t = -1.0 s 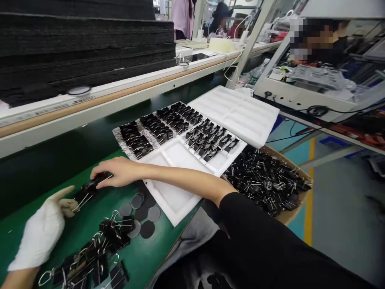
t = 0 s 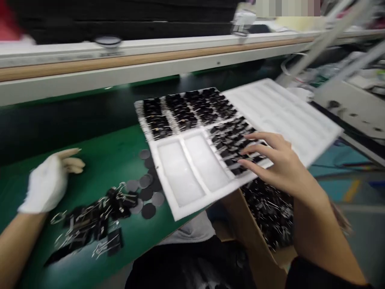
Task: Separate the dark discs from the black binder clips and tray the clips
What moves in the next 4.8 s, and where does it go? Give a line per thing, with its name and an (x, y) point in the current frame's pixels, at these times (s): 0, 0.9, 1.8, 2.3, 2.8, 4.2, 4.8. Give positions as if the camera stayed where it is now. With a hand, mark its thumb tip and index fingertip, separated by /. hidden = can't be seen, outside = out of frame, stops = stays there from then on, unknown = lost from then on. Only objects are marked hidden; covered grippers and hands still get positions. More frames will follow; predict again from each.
round metal-rimmed part: hidden (71, 219) (83, 193) (93, 171) (89, 173) (89, 177) (91, 174)
dark round disc: hidden hidden (101, 164) (104, 166) (102, 168) (110, 168) (95, 173)
black binder clip: hidden hidden hidden hidden (117, 161) (119, 163) (88, 178)
right hand: (235, 159)/(233, 155) (136, 161)/(139, 160) (105, 167)/(98, 162) (101, 178)/(107, 173) (119, 156)/(127, 160) (98, 137)/(104, 137) (105, 198)/(109, 191)

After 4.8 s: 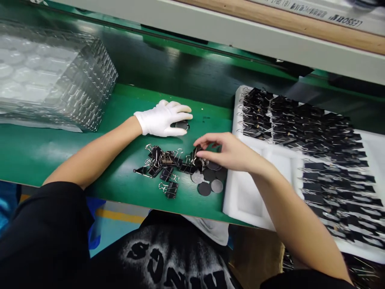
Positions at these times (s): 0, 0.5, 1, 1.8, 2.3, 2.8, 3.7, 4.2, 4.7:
round metal-rimmed part: (187, 126) (186, 124) (186, 124) (187, 124) (190, 128) (190, 117) (190, 122) (189, 123) (215, 113)
dark round disc: (181, 124) (186, 122) (186, 123) (187, 124) (190, 127) (190, 116) (190, 122) (190, 122) (215, 113)
black binder clip: (174, 125) (178, 120) (178, 119) (179, 121) (181, 125) (183, 116) (183, 121) (182, 121) (206, 111)
black binder clip: (197, 153) (199, 129) (198, 129) (196, 129) (198, 129) (198, 116) (198, 124) (197, 124) (224, 114)
left hand: (184, 132)/(192, 118) (183, 130)/(181, 116) (183, 128)/(185, 117) (184, 130)/(183, 118) (187, 135)/(186, 122) (188, 105)/(183, 114) (182, 102)/(172, 127) (181, 103)/(171, 124) (176, 99)/(170, 123)
right hand: (195, 152)/(194, 148) (208, 116)/(200, 105) (187, 112)/(184, 92) (196, 96)/(198, 97) (204, 101)/(201, 102) (193, 114)/(194, 108) (193, 126)/(196, 128) (193, 125)/(198, 127) (223, 116)/(216, 114)

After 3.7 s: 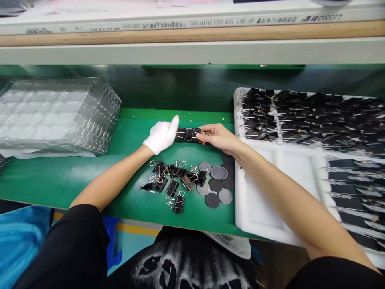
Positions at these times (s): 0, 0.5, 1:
round metal-rimmed part: (189, 135) (188, 135) (210, 123)
dark round disc: (189, 134) (188, 134) (210, 123)
black binder clip: (182, 134) (180, 135) (201, 123)
black binder clip: (196, 135) (196, 135) (220, 123)
right hand: (192, 138)/(196, 139) (192, 137)/(197, 138) (218, 125)/(212, 124)

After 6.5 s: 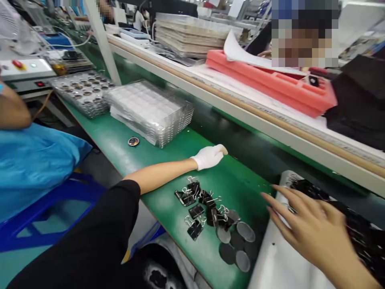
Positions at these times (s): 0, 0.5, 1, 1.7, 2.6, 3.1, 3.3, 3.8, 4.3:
round metal-rimmed part: (134, 142) (167, 147) (199, 152) (231, 161) (239, 172) (243, 176) (244, 178) (243, 176) (236, 174)
dark round disc: hidden hidden (229, 211) (244, 209) (235, 172) (248, 167) (252, 169) (242, 174) (233, 172)
left hand: (222, 153)/(227, 154) (146, 140)/(133, 132) (204, 158)/(201, 152) (232, 171)/(241, 155) (234, 173)/(247, 162) (237, 176)/(248, 164) (238, 180)/(242, 173) (236, 175)/(239, 170) (233, 164)/(244, 160)
right hand: (277, 203)/(263, 187) (237, 181)/(237, 173) (243, 182)/(241, 175) (255, 227)/(251, 212) (242, 180)/(244, 174) (250, 171)/(250, 166) (257, 172)/(257, 173) (243, 179)/(244, 174) (237, 180)/(235, 175)

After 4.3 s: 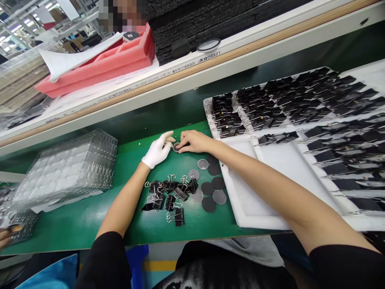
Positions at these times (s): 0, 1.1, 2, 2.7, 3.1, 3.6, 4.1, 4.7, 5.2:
round metal-rimmed part: (176, 148) (178, 148) (178, 150) (182, 151) (181, 151) (179, 149) (181, 147) (183, 147) (188, 145)
dark round disc: (177, 146) (178, 147) (179, 149) (184, 150) (182, 150) (180, 148) (182, 146) (184, 146) (188, 144)
black binder clip: (192, 185) (195, 186) (192, 146) (193, 146) (189, 146) (182, 147) (176, 148) (179, 149) (185, 147)
black binder clip: hidden hidden (185, 192) (185, 192) (185, 192) (185, 182) (193, 142) (198, 142) (197, 142)
left hand: (168, 144)/(172, 133) (181, 152)/(178, 134) (179, 154)/(178, 135) (185, 154)/(181, 131) (183, 154)/(182, 134) (183, 154)/(181, 141) (182, 152)/(175, 144) (184, 152)/(178, 146) (189, 151)/(184, 142)
right hand: (180, 151)/(176, 149) (198, 180)/(197, 182) (172, 124)/(178, 120) (182, 118)/(184, 120) (183, 112)/(183, 113) (181, 178)/(184, 181) (190, 138)/(195, 143) (182, 118)/(185, 120) (185, 117)/(187, 119)

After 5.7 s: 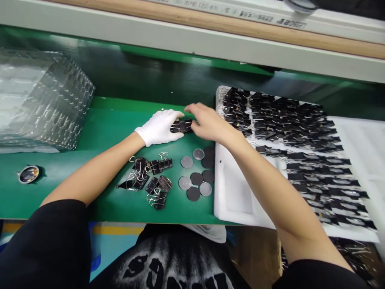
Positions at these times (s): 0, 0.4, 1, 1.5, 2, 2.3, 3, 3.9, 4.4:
round metal-rimmed part: (183, 127) (180, 125) (195, 130) (277, 159) (272, 161) stops
dark round disc: (183, 126) (181, 124) (195, 129) (277, 158) (272, 160) stops
black binder clip: (176, 127) (172, 125) (186, 129) (263, 157) stops
black binder clip: (189, 125) (188, 124) (203, 129) (290, 162) hidden hidden hidden (279, 160) (279, 160)
round metal-rimmed part: (29, 174) (29, 174) (29, 174) (29, 174) (29, 174) (29, 174) (61, 173) (171, 128) (172, 129)
dark round disc: hidden (199, 152) (199, 152) (199, 152) (199, 152) hidden hidden (180, 128) (179, 125)
left hand: (182, 134)/(182, 118) (171, 113)/(170, 123) (168, 110)/(174, 120) (171, 117)/(175, 121) (175, 111)/(177, 119) (148, 117)/(156, 125) (78, 172)/(66, 167) (176, 134)/(173, 124) (176, 135)/(173, 124)
right hand: (189, 123)/(181, 112) (185, 125)/(184, 124) (203, 131)/(199, 125) (279, 162)/(278, 157) (270, 161)/(272, 153) (198, 162)/(190, 154) (192, 160)/(190, 153) (180, 127)/(180, 122) (179, 128)/(179, 124)

